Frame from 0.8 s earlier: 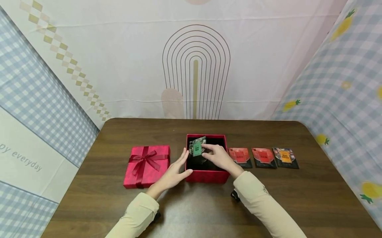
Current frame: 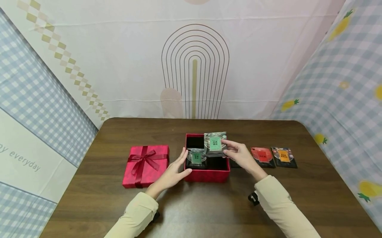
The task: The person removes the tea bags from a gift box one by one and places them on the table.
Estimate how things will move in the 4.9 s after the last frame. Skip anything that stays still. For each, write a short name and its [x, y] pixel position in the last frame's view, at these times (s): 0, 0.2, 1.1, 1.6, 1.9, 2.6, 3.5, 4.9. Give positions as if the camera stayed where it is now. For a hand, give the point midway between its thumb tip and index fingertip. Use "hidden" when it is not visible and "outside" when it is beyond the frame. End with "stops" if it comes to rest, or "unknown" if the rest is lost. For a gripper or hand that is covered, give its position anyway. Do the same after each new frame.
green tea bag: [215, 145] [222, 145] [243, 165] [243, 177] [243, 179] [243, 181] stops
right hand: [223, 145] [230, 145] [252, 166] [250, 178] [250, 181] [250, 185] [223, 146] [201, 156]

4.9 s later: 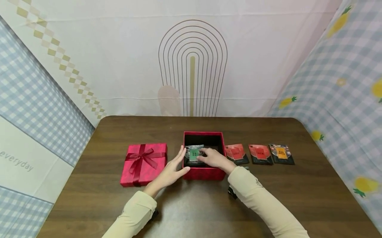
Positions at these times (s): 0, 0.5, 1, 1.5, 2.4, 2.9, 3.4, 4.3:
green tea bag: [194, 155] [192, 151] [197, 147] [213, 148] [258, 165] [268, 181] stops
right hand: [199, 154] [197, 151] [205, 147] [222, 149] [267, 167] [277, 183] [278, 182] [274, 174]

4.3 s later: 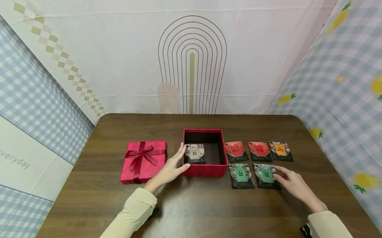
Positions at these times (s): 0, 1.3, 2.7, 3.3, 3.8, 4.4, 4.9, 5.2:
beige tea bag: [195, 153] [195, 153] [194, 151] [196, 145] [205, 143] [245, 148] [282, 167] [294, 175]
right hand: [273, 170] [206, 144] [199, 150] [202, 147] [215, 146] [257, 153] [292, 172] [303, 180]

